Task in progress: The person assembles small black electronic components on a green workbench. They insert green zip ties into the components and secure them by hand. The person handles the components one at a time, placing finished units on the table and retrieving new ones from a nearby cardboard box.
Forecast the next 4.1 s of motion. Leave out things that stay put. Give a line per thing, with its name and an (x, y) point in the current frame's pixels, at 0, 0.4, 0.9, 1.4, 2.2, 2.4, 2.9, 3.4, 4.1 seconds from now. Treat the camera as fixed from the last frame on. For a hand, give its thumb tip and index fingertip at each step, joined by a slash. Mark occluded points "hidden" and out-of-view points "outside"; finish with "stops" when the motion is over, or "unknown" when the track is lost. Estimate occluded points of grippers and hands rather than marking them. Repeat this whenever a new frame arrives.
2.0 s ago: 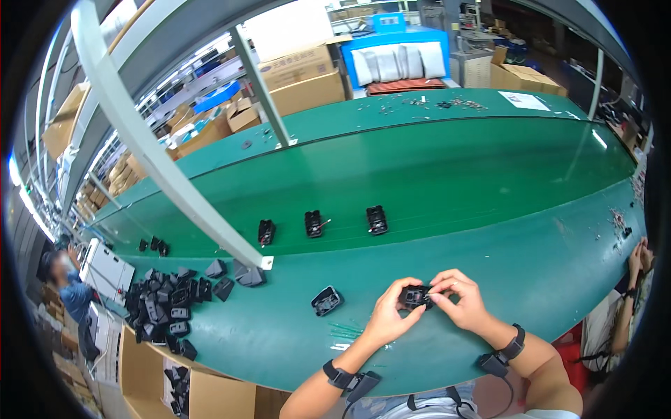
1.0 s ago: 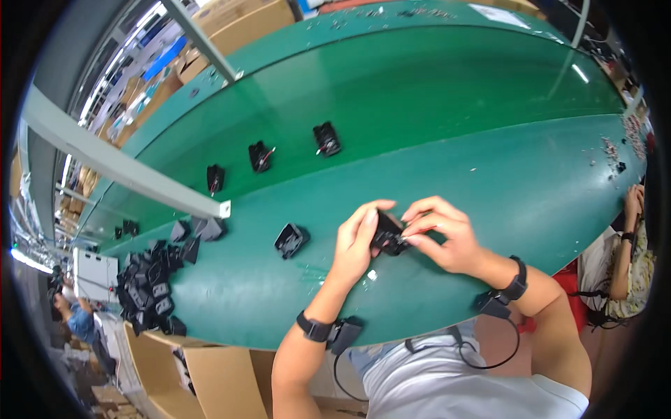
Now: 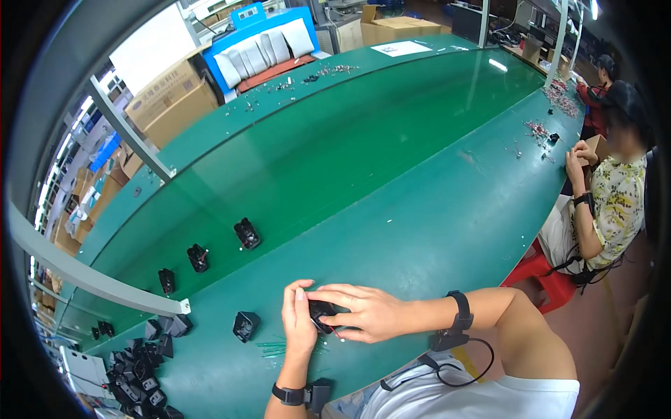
black plastic housing: (322, 315) (328, 316) (324, 292) (295, 219) (277, 230) stops
black plastic housing: (245, 326) (245, 326) (245, 326) (245, 326) (246, 319) (246, 308) (292, 294) (308, 300) (311, 299)
small circuit board with wire: hidden hidden (498, 178) (498, 178) (490, 180) (489, 181) (325, 263) (322, 272) (317, 285)
left hand: (299, 290)/(310, 284) (303, 289)/(311, 279) (314, 290)/(309, 270) (282, 285)/(274, 274) (265, 324)/(236, 305) (259, 305)/(240, 296) (314, 295)/(288, 274) (334, 299)/(300, 272) (335, 306)/(313, 270)
right hand: (340, 336)/(329, 322) (342, 332)/(327, 322) (338, 297)/(325, 292) (307, 235)/(302, 221) (474, 176)/(482, 162) (482, 185)/(489, 171) (354, 253)/(347, 245) (341, 272)/(320, 266) (334, 266)/(329, 269)

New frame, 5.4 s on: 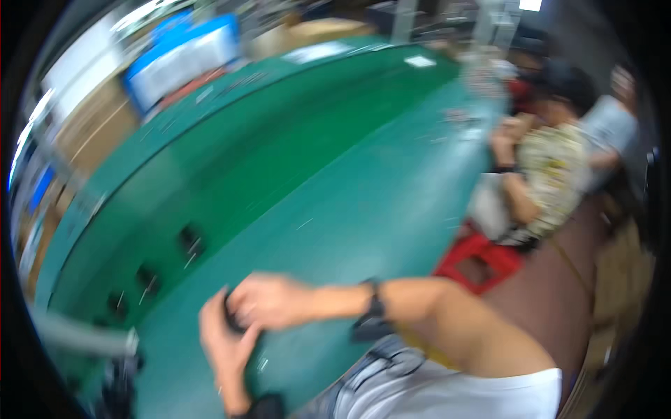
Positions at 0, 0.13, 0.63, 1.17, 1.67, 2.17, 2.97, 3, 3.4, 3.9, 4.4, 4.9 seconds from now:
black plastic housing: (234, 312) (237, 319) (230, 309) (236, 307) (237, 312) (240, 309) (240, 311) (239, 312) (240, 306) (240, 313) (247, 307) (253, 234)
left hand: (273, 299)/(243, 270) (250, 316)/(222, 291) (239, 312)/(209, 285) (248, 314)/(214, 285) (254, 316)/(218, 289) (253, 316)/(222, 288) (256, 320)/(223, 290) (256, 320)/(223, 290) (253, 317)/(219, 288) (264, 310)/(231, 283) (273, 310)/(237, 286) (246, 281)/(222, 270)
right hand: (262, 308)/(256, 299) (244, 322)/(228, 311) (237, 316)/(245, 312) (243, 314)/(250, 311) (245, 312)/(252, 310) (245, 312)/(252, 310) (246, 316)/(246, 310) (246, 315)/(246, 310) (248, 313)/(248, 316) (251, 314)/(247, 311) (266, 285)/(250, 306) (269, 245)/(264, 233)

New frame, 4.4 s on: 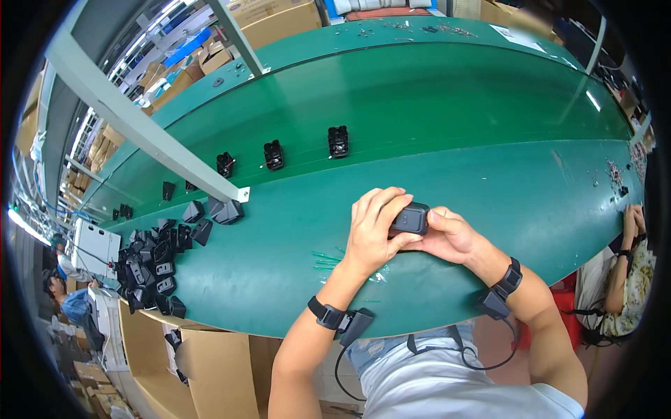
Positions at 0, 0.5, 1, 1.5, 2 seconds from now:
black plastic housing: (410, 218) (433, 160) (412, 128) (395, 139) (395, 139)
black angular plastic shell: (228, 212) (228, 212) (228, 212) (222, 215) (239, 226)
bunch of black plastic shells: (180, 237) (180, 237) (180, 237) (181, 239) (204, 234)
left hand: (421, 235)/(405, 196) (407, 198)/(388, 176) (395, 187)/(382, 172) (202, 241)/(160, 231) (210, 242)/(183, 236)
right hand: (435, 208)/(404, 221) (439, 178)/(439, 166) (422, 135)/(422, 118) (236, 235)/(217, 209) (247, 236)/(235, 229)

